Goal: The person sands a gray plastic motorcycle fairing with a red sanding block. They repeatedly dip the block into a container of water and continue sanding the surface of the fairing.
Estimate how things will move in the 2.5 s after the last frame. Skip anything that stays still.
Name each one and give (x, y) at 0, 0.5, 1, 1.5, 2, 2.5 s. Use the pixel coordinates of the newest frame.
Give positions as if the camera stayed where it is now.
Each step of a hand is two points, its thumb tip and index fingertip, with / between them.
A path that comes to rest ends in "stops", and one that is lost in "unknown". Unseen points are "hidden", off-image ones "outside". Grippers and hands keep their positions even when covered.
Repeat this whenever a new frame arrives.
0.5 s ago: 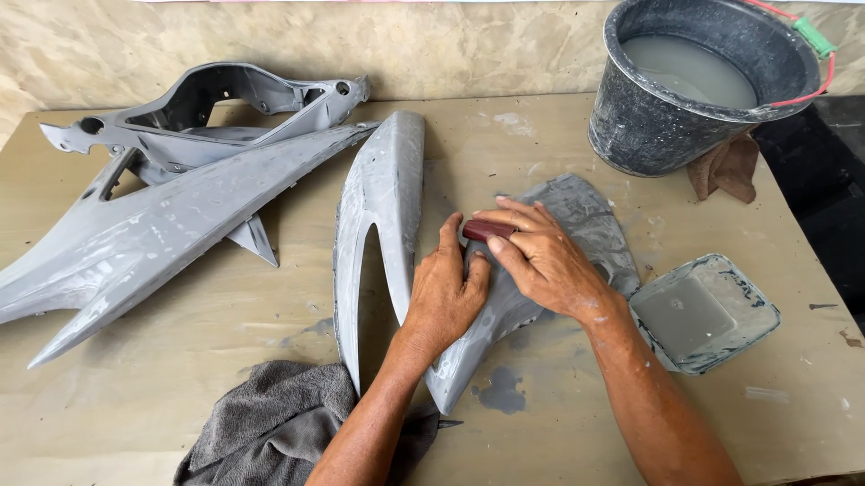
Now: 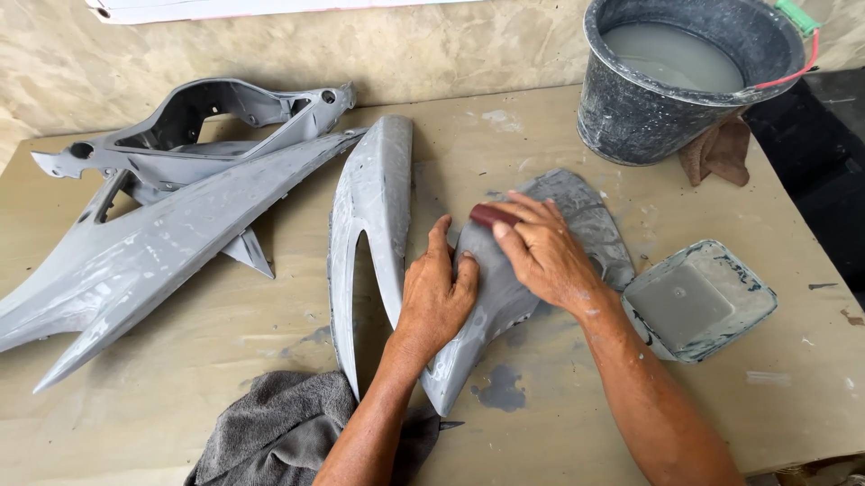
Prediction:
red sanding block: (493, 216) (504, 206) (508, 209) (502, 225) (502, 248) (525, 243)
right hand: (500, 222)/(486, 232) (505, 214)/(491, 217) (507, 219)/(497, 226) (506, 238)/(487, 232) (501, 261)/(488, 249) (518, 253)/(507, 245)

